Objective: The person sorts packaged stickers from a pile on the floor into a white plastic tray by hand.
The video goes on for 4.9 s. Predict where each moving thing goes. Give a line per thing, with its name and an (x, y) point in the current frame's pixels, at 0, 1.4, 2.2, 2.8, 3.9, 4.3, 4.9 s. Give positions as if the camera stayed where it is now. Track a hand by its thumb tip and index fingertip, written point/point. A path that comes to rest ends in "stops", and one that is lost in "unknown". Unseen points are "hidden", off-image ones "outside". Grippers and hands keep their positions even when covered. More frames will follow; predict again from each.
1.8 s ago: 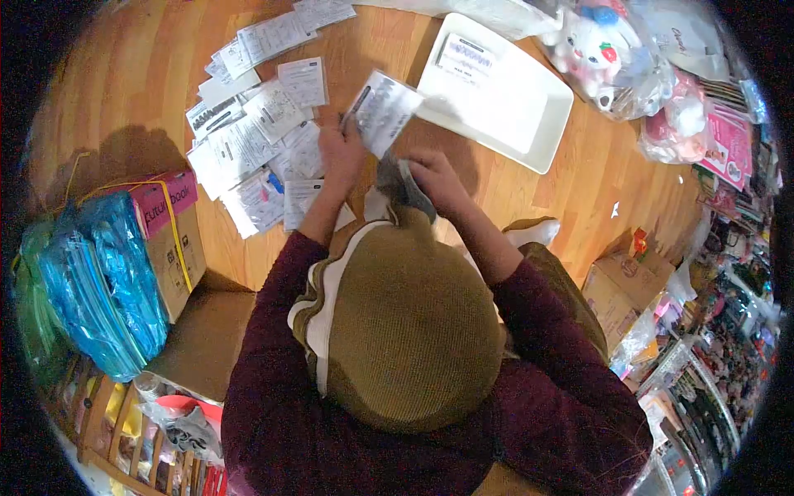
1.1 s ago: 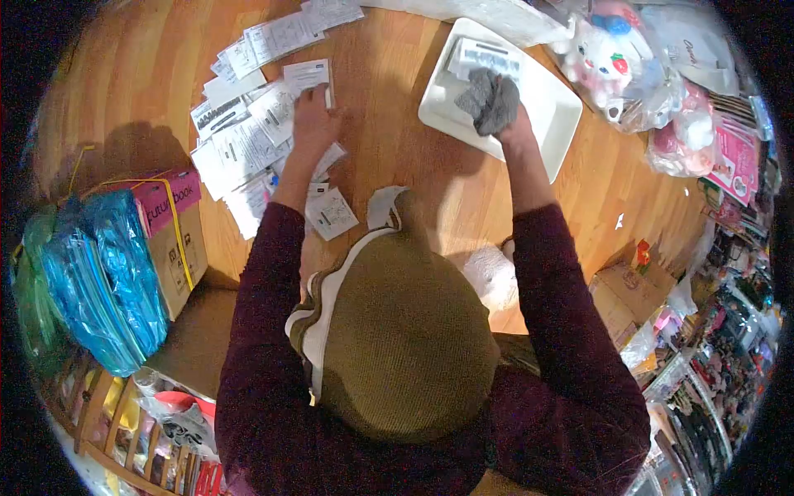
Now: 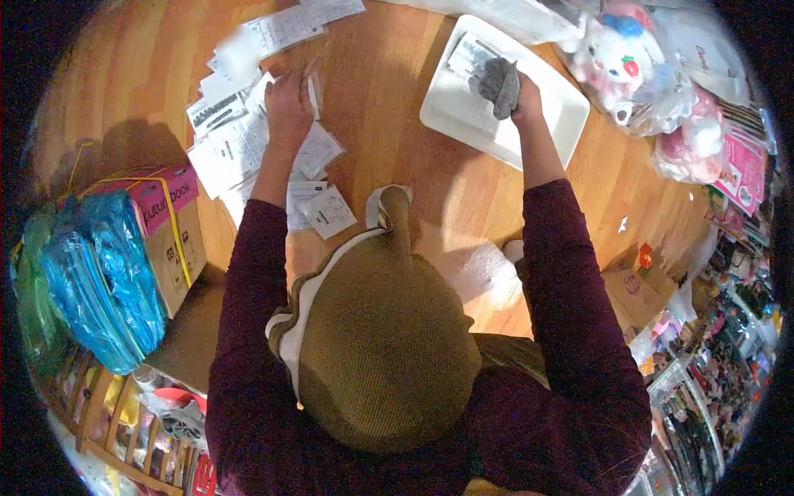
grey cloth: (498, 86) (433, 152) (496, 137) (500, 99) (375, 110) (493, 134) (473, 176)
sticker packet with purple ovals: (309, 91) (406, 152) (480, 82) (479, 61) stops
sticker packet with lilac rows: (268, 120) (268, 120) (268, 120) (294, 98) (401, 103) (428, 134) (413, 131)
left hand: (304, 83)/(302, 67) (376, 132)/(370, 133) (352, 112)/(340, 97) (315, 120)/(301, 85) (368, 103)/(387, 99) (397, 116)/(410, 120) (403, 101)/(397, 110)
right hand: (508, 71)/(499, 69) (439, 128)/(416, 121) (506, 110)/(494, 115) (515, 75)/(499, 74) (386, 124)/(381, 93) (482, 114)/(470, 110) (480, 139)/(466, 141)

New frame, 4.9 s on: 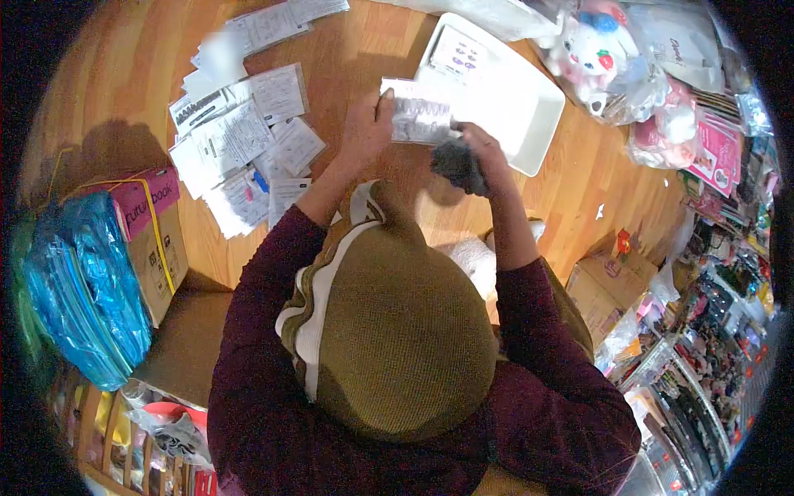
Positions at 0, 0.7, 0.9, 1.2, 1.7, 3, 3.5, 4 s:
grey cloth: (459, 165) (475, 89) (485, 105) (479, 140) (460, 164) (481, 140) (466, 170) (468, 188)
sticker packet with lilac rows: (417, 113) (460, 52) stops
sticker packet with red bows: (278, 93) (278, 93) (278, 93) (281, 87) (286, 86) (451, 96) (455, 119) (446, 140)
left hand: (392, 93)/(385, 102) (333, 107)/(320, 94) (302, 108)/(278, 80) (302, 107)/(279, 67) (287, 114)/(288, 79) (424, 99)/(439, 94) (432, 123)/(427, 121) (425, 127)/(420, 128)
right hand: (466, 129)/(452, 132) (479, 67)/(477, 79) (497, 82)/(492, 91) (493, 116)/(481, 120) (474, 138)/(462, 143) (516, 109)/(482, 92) (472, 110)/(464, 104) (483, 148)/(471, 147)

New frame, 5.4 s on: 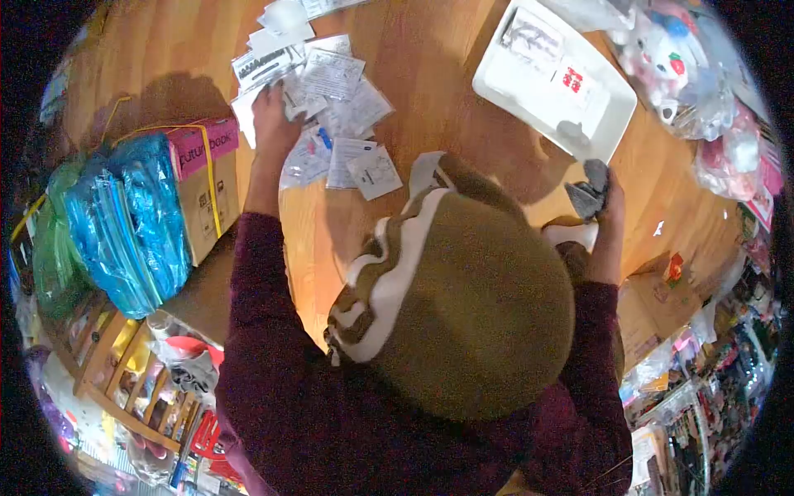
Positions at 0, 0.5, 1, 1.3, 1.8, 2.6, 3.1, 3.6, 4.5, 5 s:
grey cloth: (588, 188) (631, 245) (661, 346) (674, 350) (646, 281) (617, 175) (597, 98) (493, 31) (610, 152) (611, 115)
sticker packet with gold ovals: hidden (292, 142) (305, 126) (303, 119) (357, 119) (404, 53) (410, 43) stops
sticker packet with dark red ovals: hidden hidden hidden hidden hidden hidden (319, 25) (482, 32) (597, 110) (577, 82)
left hand: (301, 114)/(283, 77) (309, 174)/(308, 131) (280, 134)/(271, 114) (244, 159)/(261, 133) (280, 173)/(300, 128) (374, 41)/(379, 41) (295, 37)/(319, 32) (486, 45)/(500, 45) (499, 82)/(492, 99) (416, 58)/(407, 34)
right hand: (610, 167)/(593, 166) (642, 242)/(628, 236) (691, 348)/(688, 331) (699, 358)/(694, 338) (673, 281)/(664, 267) (645, 151)/(629, 146) (625, 73)/(607, 68) (505, 53)/(500, 19) (613, 120)/(609, 114) (607, 99)/(614, 110)

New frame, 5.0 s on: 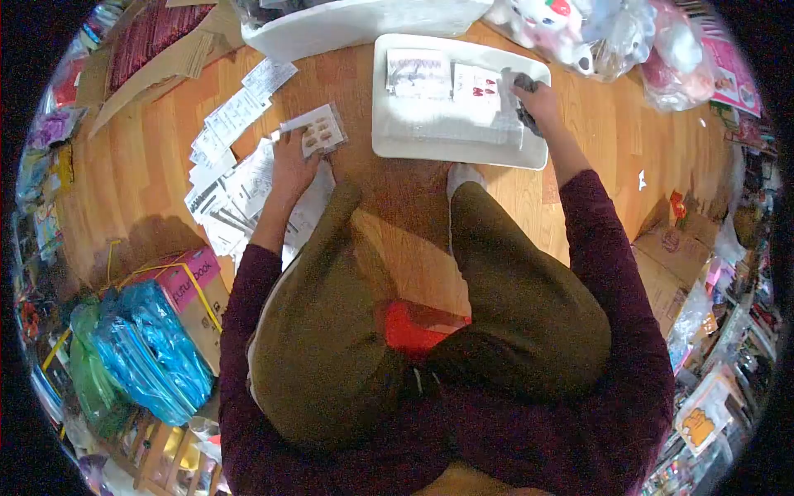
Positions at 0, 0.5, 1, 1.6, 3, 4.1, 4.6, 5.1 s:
grey cloth: (526, 102) (508, 117) (296, 90) (390, 110) (435, 174) (505, 162) (559, 178) (568, 188)
sticker packet with gold ovals: (315, 131) (318, 120) (329, 109) (387, 96) (403, 125) (501, 85) stops
sticker packet with dark red ovals: (479, 88) (471, 90) (444, 92) (444, 92) (444, 92) hidden hidden hidden
left hand: (317, 150)/(302, 131) (322, 152)/(293, 112) (285, 101)/(327, 84) (326, 112)/(347, 113) (345, 121)/(372, 122) (256, 124)/(250, 111) (98, 197)/(45, 167) (118, 145)/(52, 129)
right hand: (512, 89)/(527, 94) (499, 99)/(501, 102) (313, 106)/(292, 80) (366, 85)/(363, 76) (413, 135)/(406, 136) (481, 159)/(495, 148) (526, 172)/(529, 174) (537, 181)/(540, 176)

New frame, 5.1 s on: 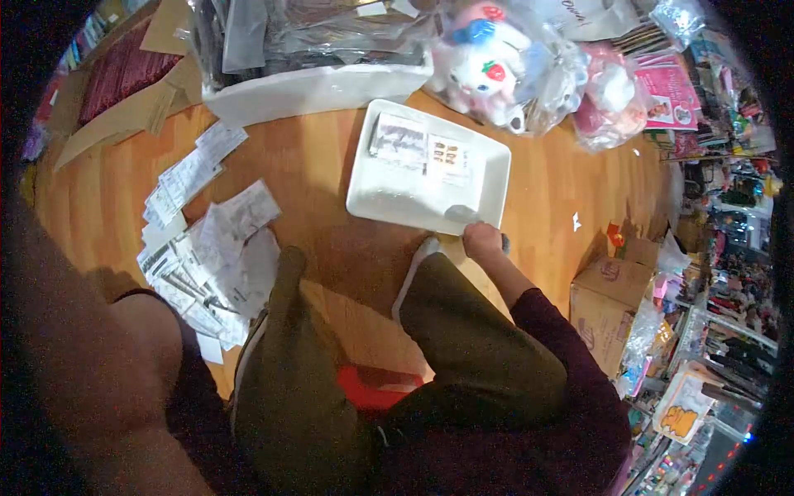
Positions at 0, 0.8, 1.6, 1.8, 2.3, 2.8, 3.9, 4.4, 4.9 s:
grey cloth: (502, 243) (498, 259) (494, 192) (404, 132) (400, 119) (369, 146) (335, 179) (431, 236) (445, 215)
sticker packet with grey rows: (251, 208) (251, 208) (316, 170) (399, 174) (400, 153) (386, 172) (324, 196) (366, 210) (402, 187)
left hand: (100, 213)/(39, 176) (245, 185)/(239, 159) (299, 171)/(320, 163) (391, 160)/(414, 161) (384, 132)/(423, 128) (352, 148)/(398, 128) (306, 183)/(332, 172) (349, 200)/(372, 196) (290, 208)/(302, 204)
right hand: (472, 240)/(475, 235) (481, 250)/(491, 236) (515, 172)/(501, 170) (411, 148)/(420, 123) (415, 136)/(404, 112) (394, 170)/(383, 146) (354, 218)/(325, 196) (415, 206)/(413, 210) (427, 192)/(426, 198)

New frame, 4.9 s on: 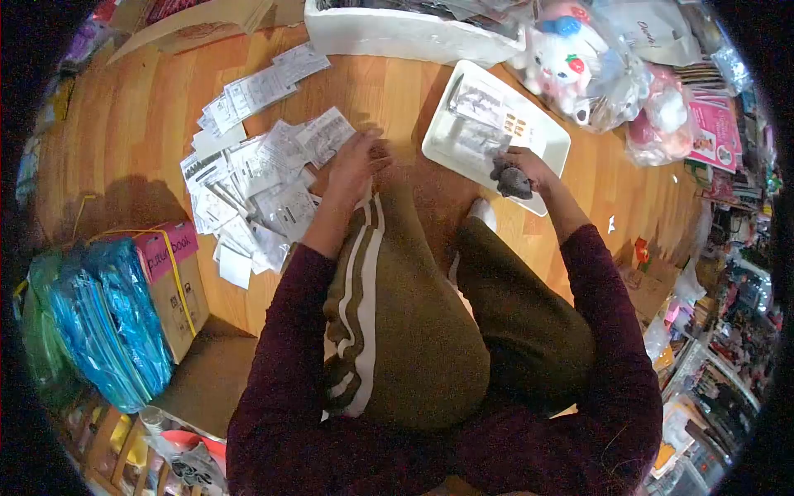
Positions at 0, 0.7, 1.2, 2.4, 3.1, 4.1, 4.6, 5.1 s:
grey cloth: (511, 177) (488, 177) (498, 174) (448, 167) (424, 123) (499, 184) (503, 184) (496, 186)
sticker packet with grey rows: (326, 135) (328, 133) (329, 131) (381, 107) (418, 99) (460, 136) (468, 139) (468, 139)
left hand: (373, 133)/(383, 134) (342, 147)/(323, 126) (333, 152)/(310, 121) (357, 119)/(372, 114) (396, 89)/(433, 91) (443, 153)/(453, 123) (420, 163)/(426, 128) (370, 165)/(361, 138)
right hand: (499, 152)/(495, 158) (477, 155)/(478, 147) (494, 149)/(490, 151) (463, 157)/(450, 145) (422, 164)/(408, 130) (491, 143)/(491, 161) (503, 161)/(495, 162) (489, 167)/(495, 164)

